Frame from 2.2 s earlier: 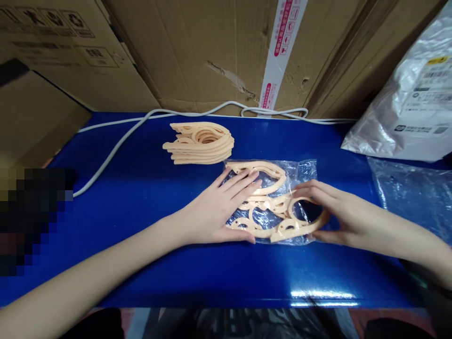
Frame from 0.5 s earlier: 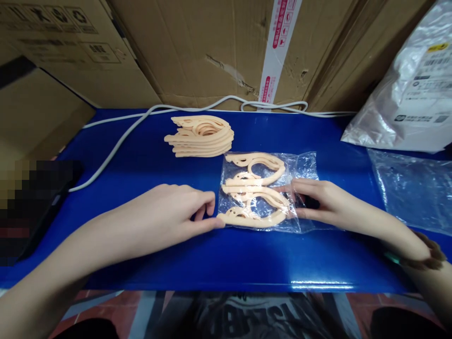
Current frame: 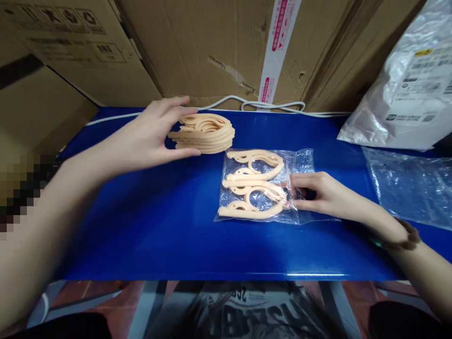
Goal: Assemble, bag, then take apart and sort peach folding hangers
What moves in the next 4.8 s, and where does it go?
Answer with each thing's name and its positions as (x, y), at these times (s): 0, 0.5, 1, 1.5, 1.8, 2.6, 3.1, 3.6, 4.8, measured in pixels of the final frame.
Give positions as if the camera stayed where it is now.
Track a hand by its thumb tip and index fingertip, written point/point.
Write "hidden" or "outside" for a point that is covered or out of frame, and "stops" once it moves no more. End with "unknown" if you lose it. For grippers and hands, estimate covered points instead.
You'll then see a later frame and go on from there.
peach folding hanger: (205, 123) (200, 118) (280, 188) (325, 173) (337, 184) (285, 182) (272, 181) (265, 184) (257, 184)
left hand: (202, 156)/(197, 112) (199, 138)/(189, 102) (269, 208)/(289, 165) (264, 205)/(267, 151) (262, 197)/(262, 155) (263, 202)/(262, 163) (260, 200)/(262, 170) (259, 201)/(262, 171) (262, 203)/(268, 173)
right hand: (285, 206)/(296, 202) (303, 176)/(294, 175) (286, 215)/(278, 166) (321, 189)/(313, 157) (334, 195)/(319, 169) (297, 201)/(292, 147) (291, 198)/(287, 146) (295, 193)/(286, 159) (303, 169)/(301, 141)

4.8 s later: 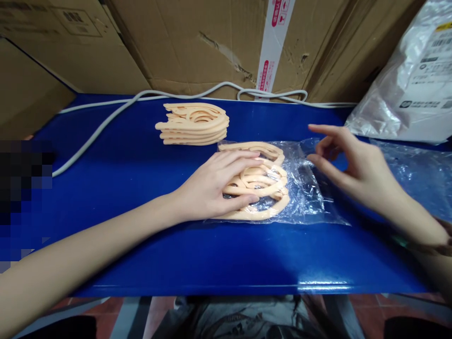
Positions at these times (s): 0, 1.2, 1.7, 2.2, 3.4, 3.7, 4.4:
peach folding hanger: (258, 205) (259, 217) (267, 158) (251, 127) (249, 130) stops
peach folding hanger: (254, 153) (251, 156) (268, 123) (250, 102) (247, 107) stops
peach folding hanger: (254, 178) (258, 186) (267, 138) (251, 112) stops
clear plastic bag: (273, 183) (264, 192) (274, 142) (256, 116) (257, 120) stops
clear plastic bag: (418, 179) (418, 179) (418, 179) (418, 179) (305, 193) (282, 196) (284, 199)
left hand: (259, 201)/(268, 165) (267, 259)/(277, 202) (269, 225)/(265, 193) (266, 214)/(262, 193) (264, 204)/(269, 179) (256, 188)/(260, 176) (247, 218)/(255, 168)
right hand: (309, 160)/(305, 128) (272, 206)/(261, 164) (278, 160)/(269, 134) (252, 129)/(252, 95) unknown

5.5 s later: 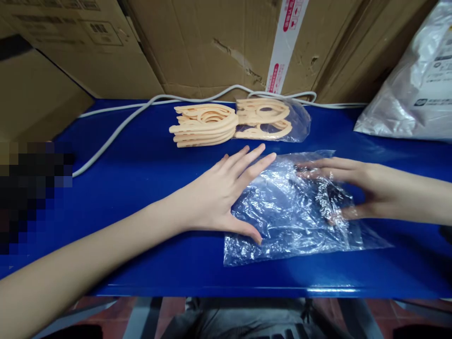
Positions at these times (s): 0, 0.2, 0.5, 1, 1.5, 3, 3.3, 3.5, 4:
clear plastic bag: (297, 207) (289, 204) (272, 210) (274, 203) (257, 204) (256, 206) (255, 206) (246, 206) (248, 205)
peach folding hanger: (206, 114) (206, 114) (206, 114) (206, 117) (205, 115) hidden hidden (298, 184) (312, 172)
left hand: (265, 238)/(275, 157) (256, 200)/(260, 123) (224, 147)/(212, 101) (212, 130)/(199, 104) (212, 131)/(198, 99) (264, 219)/(274, 149) (265, 209)/(267, 156) (265, 208)/(268, 159) (262, 206)/(265, 165)
right hand: (322, 211)/(294, 173) (321, 204)/(297, 162) (311, 215)/(289, 161) (320, 190)/(299, 173) (330, 169)/(316, 165) unknown

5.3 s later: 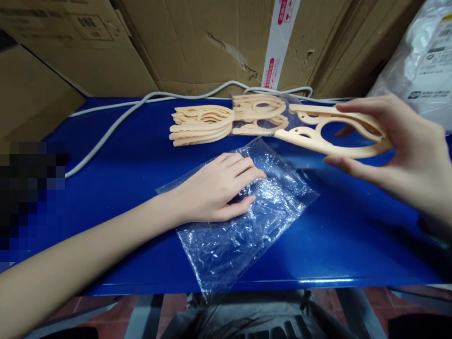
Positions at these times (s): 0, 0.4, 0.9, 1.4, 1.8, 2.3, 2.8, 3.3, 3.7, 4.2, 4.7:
clear plastic bag: (239, 209) (241, 208) (257, 190) (256, 188) (260, 200) (259, 199) (258, 202) (280, 193) (280, 191) stops
peach folding hanger: (333, 131) (317, 143) (295, 161) (324, 149) (330, 167) (335, 164) (280, 178) (301, 170) (270, 161) (263, 162) (253, 160)
left hand: (254, 195)/(263, 179) (257, 206)/(265, 182) (245, 194)/(272, 183) (255, 193)/(258, 161) (252, 178)/(249, 177) (250, 171)/(250, 171) (253, 174)/(256, 173) (258, 191)/(263, 162) (263, 213)/(273, 175) (263, 215)/(276, 177) (265, 212)/(276, 189)
right hand: (327, 157)/(329, 109) (331, 171)/(322, 115) (300, 183)/(286, 142) (327, 166)/(314, 131) (337, 183)/(319, 142) (343, 182)/(322, 143) (287, 202)/(274, 155) (327, 187)/(305, 155) (293, 176)/(282, 149) (293, 168)/(279, 139) (292, 178)/(279, 147)

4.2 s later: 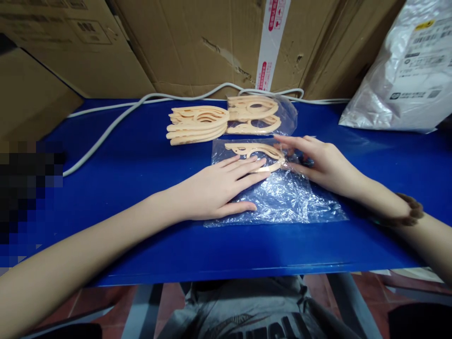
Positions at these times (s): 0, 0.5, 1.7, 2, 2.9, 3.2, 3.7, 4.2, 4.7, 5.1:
peach folding hanger: (256, 158) (246, 156) (242, 158) stops
peach folding hanger: (198, 116) (198, 116) (198, 116) (199, 120) (288, 185) (339, 151) (328, 173) (307, 183) (314, 180) (286, 190)
left hand: (256, 208)/(268, 172) (258, 204)/(269, 184) (197, 131)/(185, 94) (190, 130)/(183, 98) (265, 211)/(277, 147) (239, 176)/(247, 146) (240, 181)/(240, 151) (243, 180)/(243, 151) (243, 179)/(243, 150) (251, 222)/(256, 161)
right hand: (283, 163)/(270, 137) (283, 172)/(271, 144) (293, 173)/(275, 152) (293, 168)/(277, 157) (289, 202)/(275, 155) (334, 166)/(322, 133) (330, 185)/(307, 158) (312, 197)/(287, 167) (319, 191)/(294, 163) (301, 199)/(278, 165)

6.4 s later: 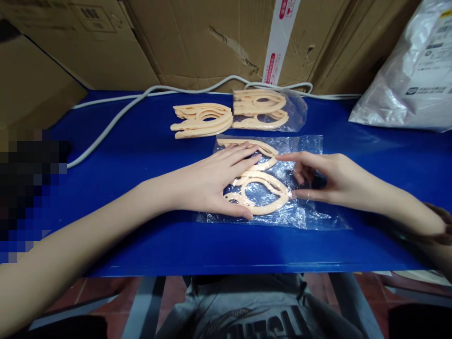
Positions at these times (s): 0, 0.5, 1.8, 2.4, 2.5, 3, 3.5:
peach folding hanger: (257, 193) (252, 193) (255, 207) stops
peach folding hanger: (203, 116) (203, 116) (225, 120) (279, 182) (277, 181) (351, 124) (362, 156)
left hand: (255, 218)/(261, 156) (256, 209)/(262, 146) (227, 137)/(218, 104) (278, 194)/(286, 145) (273, 190)/(286, 145) (250, 164)/(249, 145) (250, 164)/(249, 145)
right hand: (291, 195)/(275, 160) (288, 197)/(274, 161) (304, 160)/(294, 140) (280, 219)/(271, 156) (281, 209)/(273, 156) (354, 143)/(353, 99) (353, 170)/(346, 125)

